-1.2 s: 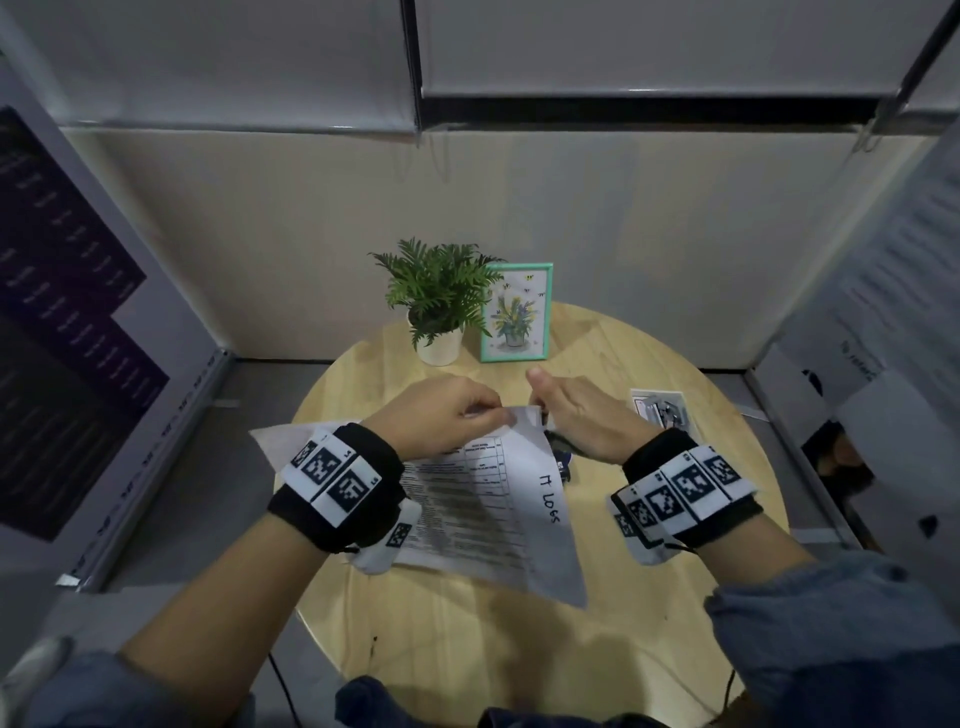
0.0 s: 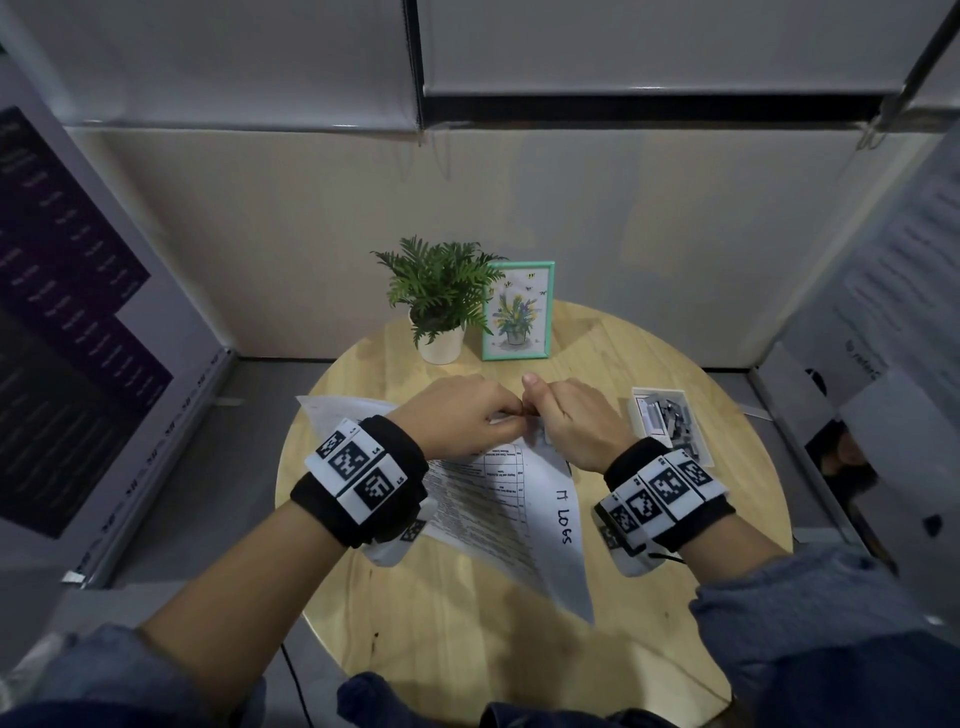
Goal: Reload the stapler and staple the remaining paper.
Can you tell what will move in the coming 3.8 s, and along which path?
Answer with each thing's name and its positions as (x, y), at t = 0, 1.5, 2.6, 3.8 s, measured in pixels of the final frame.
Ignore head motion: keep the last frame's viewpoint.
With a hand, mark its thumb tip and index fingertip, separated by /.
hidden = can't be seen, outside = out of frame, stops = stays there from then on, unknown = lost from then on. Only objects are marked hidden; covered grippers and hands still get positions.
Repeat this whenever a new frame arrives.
printed paper sheets: (483, 503) (474, 446) (511, 354) (595, 385)
left hand: (526, 417)/(511, 442) (473, 378)/(477, 397) (490, 346)/(497, 348) (607, 278)/(609, 296)
right hand: (525, 376)/(530, 443) (570, 384)/(579, 422) (516, 394)/(489, 375) (612, 266)/(618, 264)

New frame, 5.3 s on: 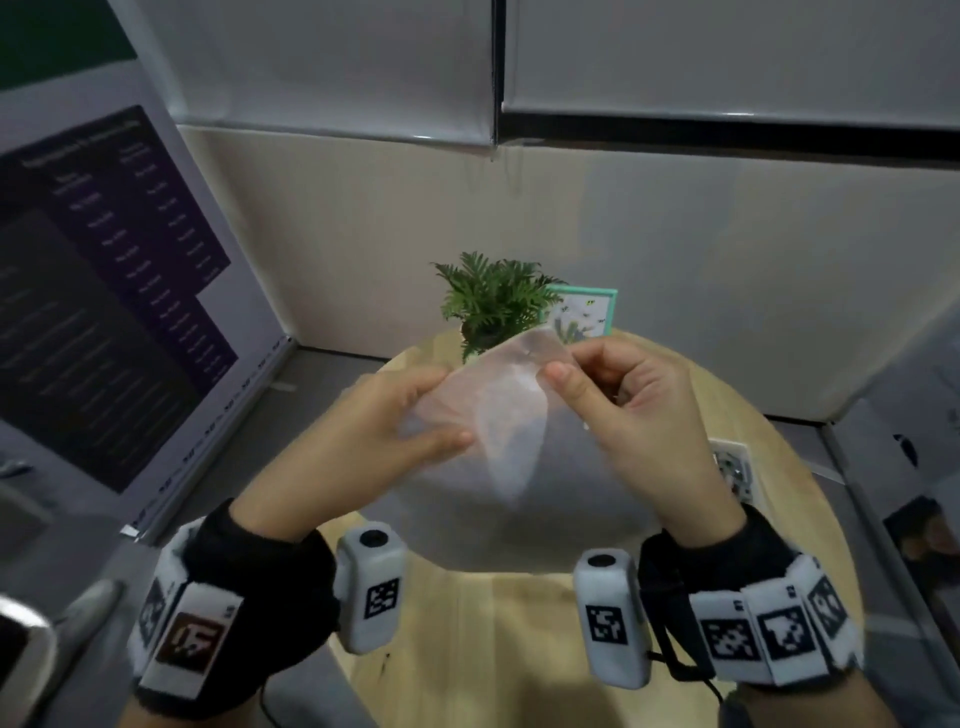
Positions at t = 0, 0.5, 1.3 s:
printed paper sheets: (502, 465) (106, 410) (306, 547)
left hand: (483, 432)/(472, 424) outside (249, 562)/(273, 534)
right hand: (543, 368)/(544, 372) (350, 578)/(371, 536) (321, 659)/(383, 649)

